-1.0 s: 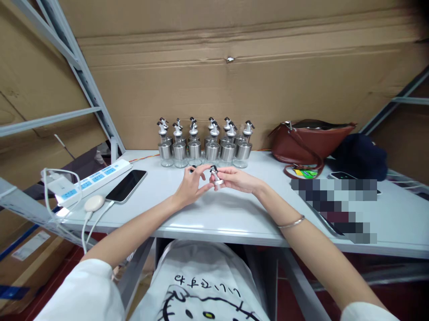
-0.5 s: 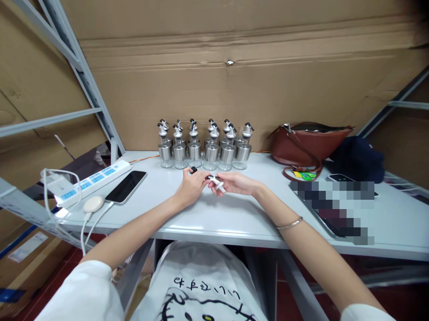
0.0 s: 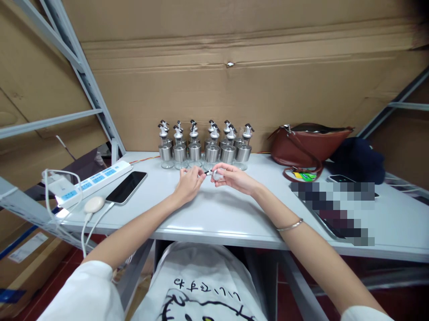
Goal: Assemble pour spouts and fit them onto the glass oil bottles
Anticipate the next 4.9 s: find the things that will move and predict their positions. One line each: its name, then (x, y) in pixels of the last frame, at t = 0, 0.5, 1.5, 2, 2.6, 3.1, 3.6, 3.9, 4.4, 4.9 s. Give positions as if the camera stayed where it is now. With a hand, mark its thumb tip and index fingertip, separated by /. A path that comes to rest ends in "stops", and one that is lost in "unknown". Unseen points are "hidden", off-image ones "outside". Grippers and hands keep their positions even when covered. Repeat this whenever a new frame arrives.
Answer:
white and silver pour spout: (214, 174) (231, 171) (217, 175) (218, 178) (216, 179) (218, 184) (217, 180) (207, 175) (208, 178) (208, 181)
black rubber stopper: (193, 171) (193, 172) (205, 175) (209, 180) (209, 180) (212, 184) (210, 180) (204, 177) (208, 177) (208, 181)
left hand: (204, 176)/(202, 172) (198, 174)/(196, 167) (205, 174)/(205, 172) (210, 182)/(208, 178) (209, 182)/(208, 181) (209, 188)/(213, 187) (211, 184)/(209, 181) (208, 179)/(201, 180) (209, 177)/(208, 178) (210, 182)/(207, 177)
right hand: (217, 170)/(214, 171) (230, 151)/(233, 168) (217, 169)/(222, 167) (215, 169)/(224, 169) (216, 177)/(217, 176) (217, 181)/(217, 181) (215, 174)/(213, 176) (210, 183)/(208, 173) (210, 180)/(206, 173) (211, 187)/(206, 178)

